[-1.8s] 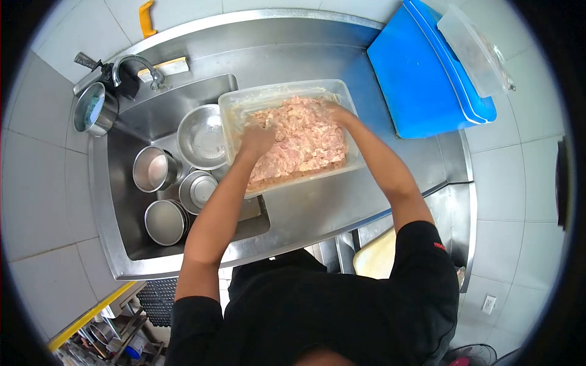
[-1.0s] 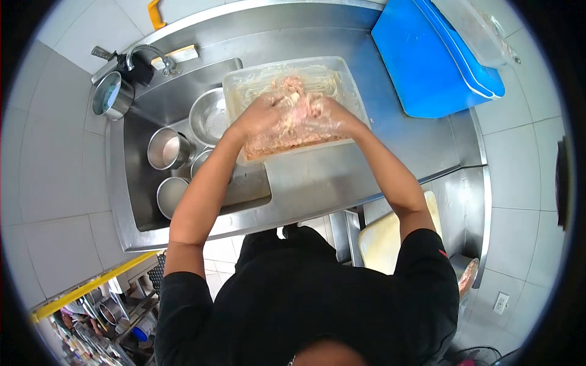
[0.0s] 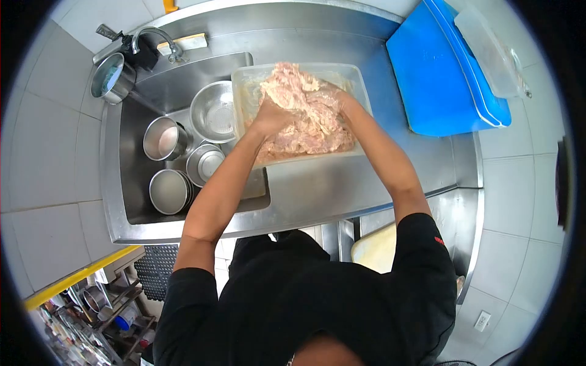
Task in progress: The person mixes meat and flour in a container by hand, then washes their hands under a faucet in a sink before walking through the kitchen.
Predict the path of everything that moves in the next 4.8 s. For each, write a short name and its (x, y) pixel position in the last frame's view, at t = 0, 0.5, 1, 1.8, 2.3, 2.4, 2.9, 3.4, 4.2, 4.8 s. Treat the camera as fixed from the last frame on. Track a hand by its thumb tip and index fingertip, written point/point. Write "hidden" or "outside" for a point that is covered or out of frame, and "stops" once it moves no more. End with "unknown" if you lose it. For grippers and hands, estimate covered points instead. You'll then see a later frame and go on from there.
raw meat and flour mixture: (302, 112) (317, 104) (306, 122) (299, 112) (309, 107) (305, 111) (296, 111) (309, 100) (295, 112) (290, 119)
left hand: (305, 114)/(296, 89) (314, 84)/(317, 68) (289, 136)/(272, 134) (293, 103)/(301, 113) (305, 100)/(293, 97) (296, 119)/(284, 112) (296, 126)/(295, 114) (307, 90)/(314, 72) (278, 137)/(271, 137) (260, 138)/(260, 137)
right hand: (303, 93)/(299, 80) (332, 73)/(326, 58) (338, 120)/(340, 113) (310, 109)/(306, 107) (316, 93)/(322, 81) (321, 108)/(324, 93) (307, 94)/(305, 100) (327, 76)/(317, 65) (300, 84)/(301, 81) (287, 100)/(278, 85)

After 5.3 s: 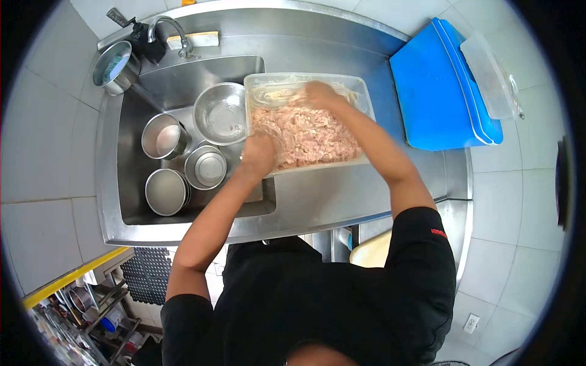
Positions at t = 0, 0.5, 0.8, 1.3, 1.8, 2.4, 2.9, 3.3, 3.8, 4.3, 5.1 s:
raw meat and flour mixture: (305, 135) (313, 129) (312, 123) (314, 143) (313, 137) (319, 136) (310, 133) (309, 128) (325, 119) (315, 128) (321, 122)
left hand: (267, 153)/(266, 151) (289, 112)/(285, 111) (297, 80)/(299, 84) (299, 123)/(291, 118) (330, 105)/(317, 94) (343, 126)/(332, 105) (290, 157)/(282, 154) (299, 124)/(305, 137) (322, 103)/(330, 104) (303, 126)/(296, 115) (314, 94)/(333, 101)
right hand: (295, 108)/(298, 98) (340, 92)/(342, 96) (325, 78)/(320, 86) (339, 139)/(337, 126) (337, 111)/(335, 112) (339, 109)/(332, 99) (340, 142)/(340, 140) (317, 118)/(308, 119) (333, 92)/(325, 88) (332, 134)/(324, 121) (333, 99)/(326, 87)

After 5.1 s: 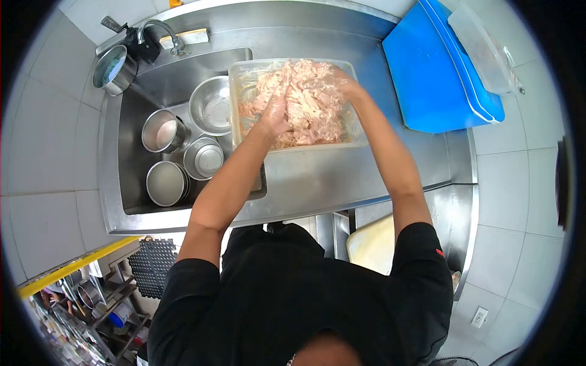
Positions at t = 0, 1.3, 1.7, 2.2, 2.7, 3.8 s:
raw meat and flour mixture: (302, 102) (292, 116) (301, 104) (303, 106) (297, 106) (307, 103)
clear rectangular plastic tub: (297, 105) (289, 104) (299, 91) (301, 92) (303, 93) (311, 98)
left hand: (289, 74)/(311, 80) (261, 123)/(258, 112) (270, 105)/(269, 93) (268, 103)/(268, 90) (269, 96)/(269, 86) (301, 103)/(301, 112)
right hand: (313, 79)/(307, 69) (282, 106)/(286, 100) (298, 69)/(307, 72) (303, 94)/(300, 84) (284, 84)/(281, 80) (317, 97)/(316, 107)

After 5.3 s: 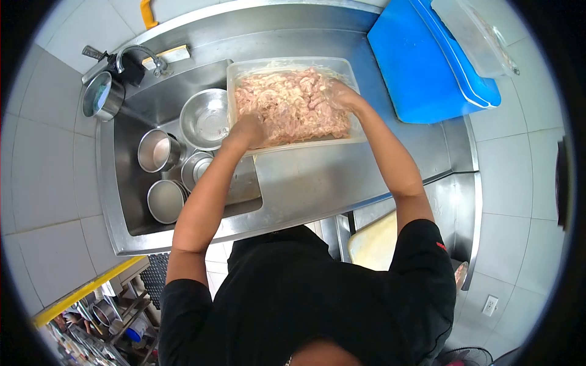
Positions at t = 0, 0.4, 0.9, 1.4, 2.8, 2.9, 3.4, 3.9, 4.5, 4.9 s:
left hand: (264, 128)/(259, 122) (278, 115)/(275, 108) (285, 108)/(284, 101) (268, 110)/(268, 101) (268, 133)/(264, 128) (269, 141)/(266, 138) (281, 140)/(277, 139) (280, 92)/(291, 93) (271, 119)/(261, 115) (283, 98)/(290, 105)
right hand: (316, 90)/(311, 83) (311, 91)/(305, 90) (299, 99)/(291, 101) (315, 104)/(316, 99) (325, 109)/(337, 107) (325, 115)/(337, 115) (308, 115)/(309, 117) (307, 85)/(290, 95) (321, 115)/(324, 108) (303, 102)/(301, 107)

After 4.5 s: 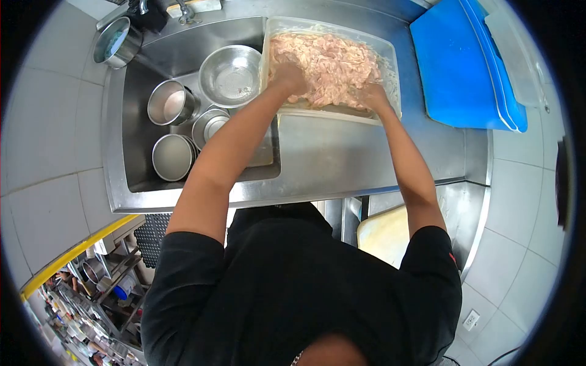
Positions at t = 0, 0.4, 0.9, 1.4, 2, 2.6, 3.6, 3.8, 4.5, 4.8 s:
raw meat and flour mixture: (325, 70) (329, 71) (336, 66) (336, 77) (336, 77) (329, 80) (327, 87) (331, 88) (335, 86) (335, 94)
left hand: (305, 86)/(294, 79) (323, 66)/(328, 75) (330, 24)/(338, 33) (319, 78)/(315, 66) (337, 54)/(346, 62) (321, 75)/(316, 66) (313, 64)/(304, 58) (328, 72)/(317, 64) (346, 62)/(346, 50) (344, 96)/(339, 82)
right hand: (355, 92)/(359, 87) (341, 75)/(337, 79) (368, 46)/(359, 46) (370, 87)/(369, 74) (353, 60)/(355, 60) (365, 88)/(362, 76) (358, 91)/(362, 91) (360, 93)/(362, 93) (346, 78)/(349, 74) (363, 92)/(362, 90)

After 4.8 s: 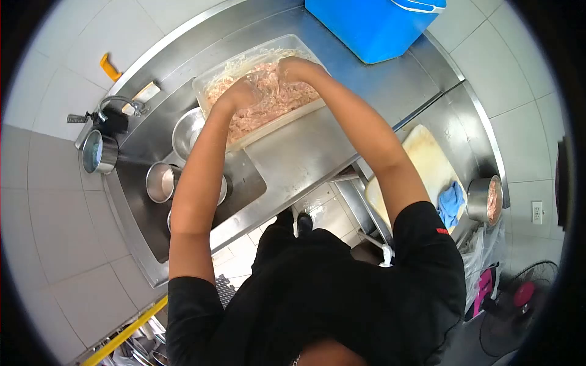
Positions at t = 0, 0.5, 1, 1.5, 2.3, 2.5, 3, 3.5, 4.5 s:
raw meat and flour mixture: (263, 98) (261, 92) (261, 90) (263, 91) (260, 96) (259, 99) (269, 86) (261, 92) (263, 104)
left hand: (266, 94)/(260, 88) (276, 106)/(259, 98) (275, 104)/(253, 99) (277, 109)/(254, 99) (276, 124)/(264, 107) (275, 142)/(262, 120) (231, 90)/(243, 80) (223, 143)/(242, 133) (262, 171)/(250, 148)
right hand: (283, 82)/(284, 81) (290, 89)/(291, 85) (283, 103)/(287, 98) (302, 118)/(300, 106) (314, 86)/(303, 85) (283, 87)/(288, 81) (285, 100)/(289, 89) (282, 97)/(287, 92) (317, 106)/(319, 87)

